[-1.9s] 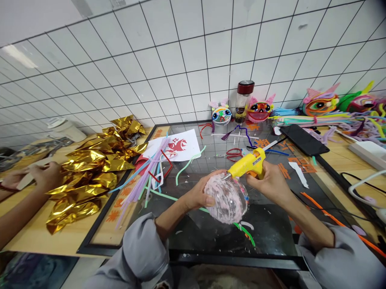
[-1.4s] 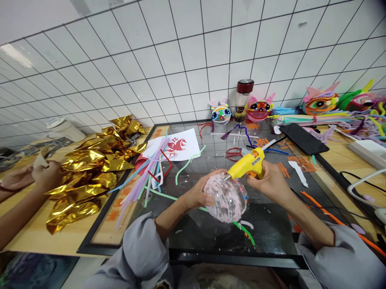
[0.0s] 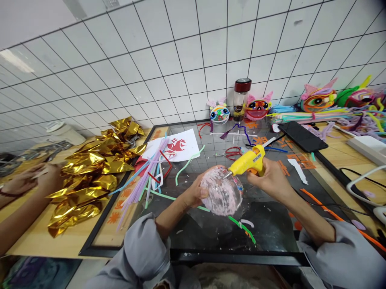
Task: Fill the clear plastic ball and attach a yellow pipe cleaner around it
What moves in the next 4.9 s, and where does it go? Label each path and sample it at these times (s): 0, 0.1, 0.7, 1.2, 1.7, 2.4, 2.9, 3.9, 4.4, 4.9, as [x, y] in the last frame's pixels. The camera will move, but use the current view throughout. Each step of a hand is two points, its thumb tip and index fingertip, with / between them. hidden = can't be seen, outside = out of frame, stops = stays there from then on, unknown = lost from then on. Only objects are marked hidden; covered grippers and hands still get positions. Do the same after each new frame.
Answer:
clear plastic ball with pink fuzz: [221, 191] [221, 191] [217, 183] [217, 183] [223, 191] [225, 196] [221, 191] [226, 198] [225, 193] [223, 190]
left hand: [208, 193]/[225, 169] [207, 192]/[226, 170] [203, 179]/[222, 166] [203, 180]/[224, 167] [211, 192]/[228, 173] [211, 199]/[228, 173] [208, 195]/[225, 170] [212, 204]/[227, 173] [221, 210]/[227, 170] [223, 210]/[226, 168]

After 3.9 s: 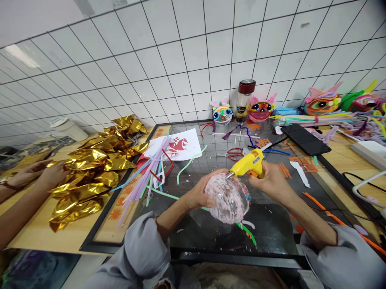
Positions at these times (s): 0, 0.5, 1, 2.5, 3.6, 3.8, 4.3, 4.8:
clear plastic ball with pink fuzz: [227, 198] [227, 194] [225, 190] [218, 182] [220, 185] [218, 184] [225, 192] [222, 189]
left hand: [214, 205]/[229, 174] [223, 211]/[229, 171] [225, 211]/[228, 169] [212, 193]/[221, 163] [213, 192]/[223, 164] [211, 190]/[221, 163] [215, 200]/[227, 171] [211, 197]/[226, 170]

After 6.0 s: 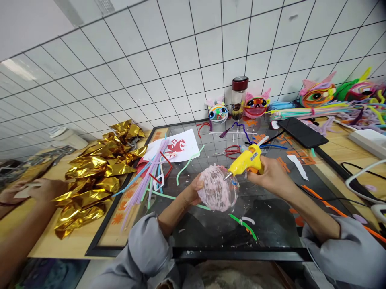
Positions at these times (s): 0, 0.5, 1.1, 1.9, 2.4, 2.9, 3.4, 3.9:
clear plastic ball with pink fuzz: [218, 189] [219, 190] [219, 190] [226, 200] [219, 188] [220, 186] [217, 190] [221, 194]
left hand: [204, 184]/[221, 170] [204, 188]/[224, 174] [205, 187]/[225, 172] [211, 200]/[233, 177] [202, 186]/[226, 167] [203, 187]/[221, 171] [198, 190]/[222, 176] [201, 193]/[226, 176]
right hand: [249, 173]/[253, 171] [248, 172]/[252, 171] [249, 173]/[253, 171] [251, 171]/[260, 168] [248, 166]/[254, 166] [244, 164]/[248, 161] [241, 167]/[244, 163] [244, 167]/[244, 163]

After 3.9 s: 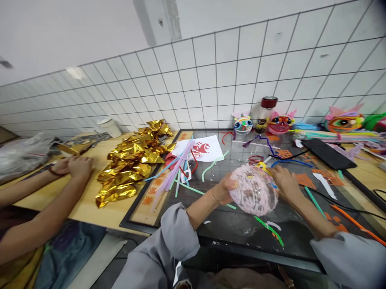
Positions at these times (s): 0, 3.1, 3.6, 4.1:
clear plastic ball with pink fuzz: [253, 190] hidden [226, 180] [180, 153]
yellow hot glue gun: [264, 168] [261, 175] stops
bundle of pastel pipe cleaners: [335, 136] [338, 134] [338, 116] hidden
right hand: [266, 177]/[265, 173] [293, 136]/[296, 132] [333, 107]/[339, 102] unknown

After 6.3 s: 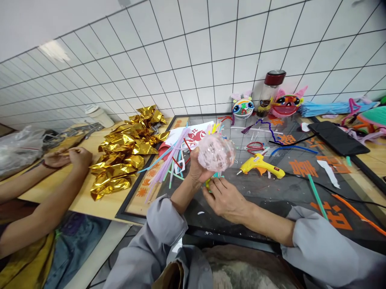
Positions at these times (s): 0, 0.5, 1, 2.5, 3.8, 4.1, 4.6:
clear plastic ball with pink fuzz: [216, 153] [222, 156] [224, 160] [237, 183] stops
yellow pipe cleaner: [208, 181] [210, 205] hidden [327, 187] [328, 184] [328, 181] [326, 180]
left hand: [198, 146]/[217, 138] [211, 151]/[223, 143] [211, 155]/[225, 147] [226, 189]/[243, 162] [228, 188]/[243, 162] stops
right hand: [208, 195]/[205, 189] [215, 255]/[208, 256] unknown

